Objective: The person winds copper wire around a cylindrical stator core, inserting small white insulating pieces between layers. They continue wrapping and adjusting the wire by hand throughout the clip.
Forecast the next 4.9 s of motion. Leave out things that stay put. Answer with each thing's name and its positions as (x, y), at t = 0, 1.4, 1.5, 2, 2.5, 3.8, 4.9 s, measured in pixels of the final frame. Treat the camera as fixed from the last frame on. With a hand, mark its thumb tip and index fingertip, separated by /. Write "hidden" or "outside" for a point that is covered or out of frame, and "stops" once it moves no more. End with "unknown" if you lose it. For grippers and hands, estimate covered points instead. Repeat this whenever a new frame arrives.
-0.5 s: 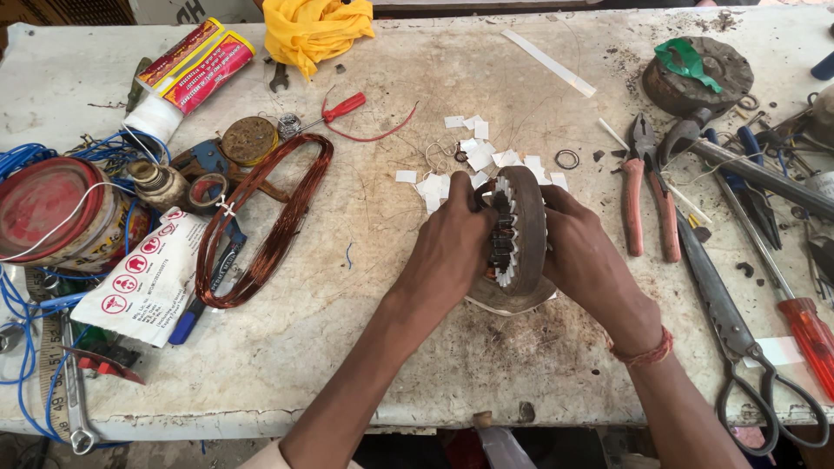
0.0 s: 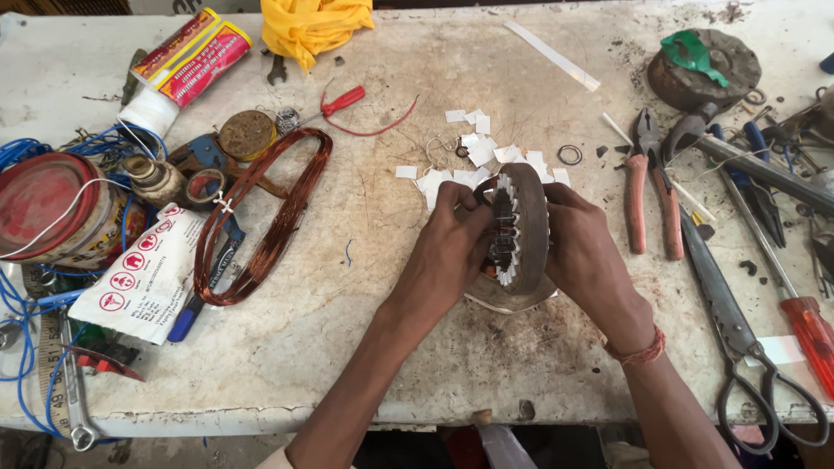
left hand: (481, 245)/(492, 220) (480, 234)/(489, 216) (477, 235)/(489, 218) (457, 232)/(481, 213) (475, 237)/(490, 215) stops
right hand: (523, 235)/(515, 211) (525, 238)/(519, 214) (528, 242)/(516, 212) (524, 234)/(515, 207) (526, 233)/(517, 210) (535, 234)/(521, 204) (543, 232)/(532, 217)

